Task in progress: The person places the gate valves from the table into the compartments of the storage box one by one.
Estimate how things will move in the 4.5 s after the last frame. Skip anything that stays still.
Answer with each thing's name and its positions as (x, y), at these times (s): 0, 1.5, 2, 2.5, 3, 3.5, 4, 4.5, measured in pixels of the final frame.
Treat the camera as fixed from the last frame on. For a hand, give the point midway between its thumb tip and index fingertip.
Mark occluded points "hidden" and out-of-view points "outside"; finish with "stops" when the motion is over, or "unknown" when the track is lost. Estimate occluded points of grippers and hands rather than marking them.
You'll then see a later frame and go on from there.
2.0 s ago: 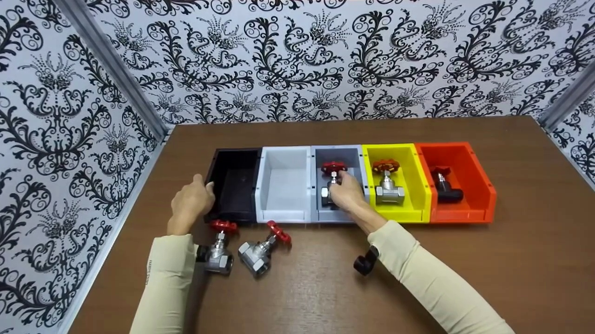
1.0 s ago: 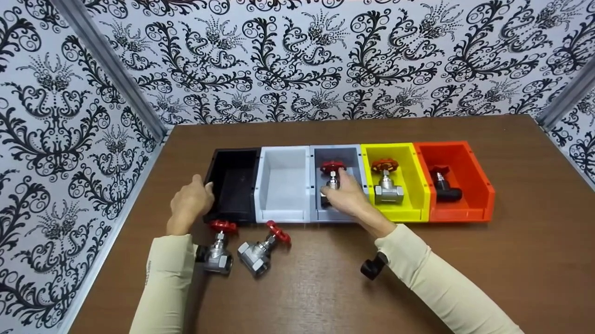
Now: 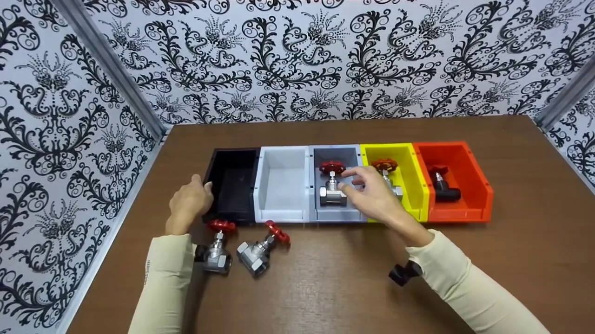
right hand: (342, 184) (475, 155) (486, 162) (481, 176) (482, 182) stops

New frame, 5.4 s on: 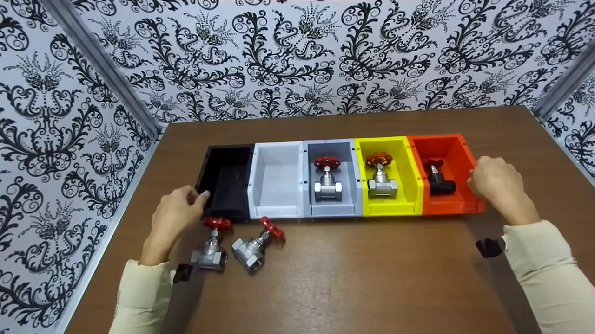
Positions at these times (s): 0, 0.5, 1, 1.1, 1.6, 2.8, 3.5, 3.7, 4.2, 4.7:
left hand: (206, 201) (239, 216) (254, 221) (256, 222) (260, 227) (269, 242) (269, 244) (269, 244) (268, 242) (267, 240)

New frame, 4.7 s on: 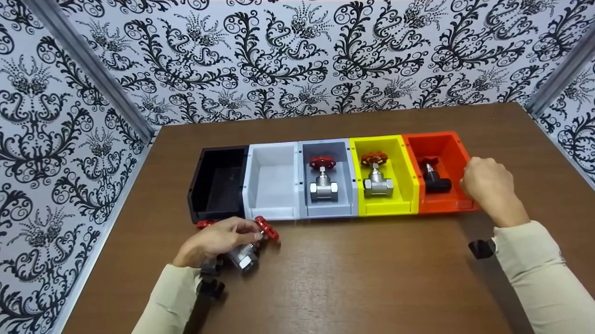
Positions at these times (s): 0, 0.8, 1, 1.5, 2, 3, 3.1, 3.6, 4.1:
silver gate valve with red handwheel: (250, 247) (252, 248) (253, 247) (255, 242) (257, 227) (263, 203) (263, 202) (263, 193) (263, 187)
left hand: (263, 242) (265, 242) (267, 242) (266, 241) (266, 221) (268, 194) (268, 192) (268, 185) (269, 180)

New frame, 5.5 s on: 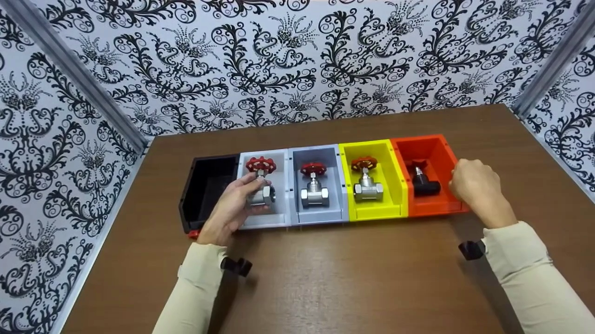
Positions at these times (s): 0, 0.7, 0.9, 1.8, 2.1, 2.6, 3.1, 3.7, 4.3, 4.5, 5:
left hand: (266, 179) (267, 176) (266, 175) (273, 179) stops

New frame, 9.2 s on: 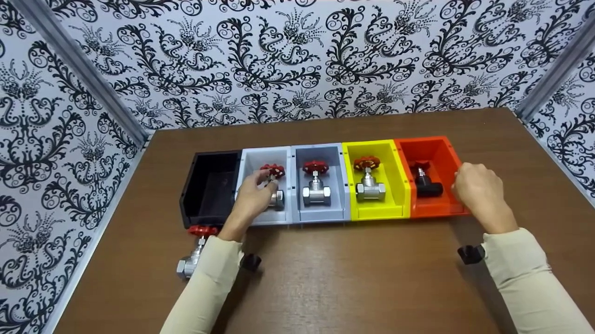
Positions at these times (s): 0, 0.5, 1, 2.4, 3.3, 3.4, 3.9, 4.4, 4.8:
left hand: (275, 179) (273, 184) (263, 189) (219, 207) (196, 215) (196, 217) (188, 224) (190, 231) (195, 239)

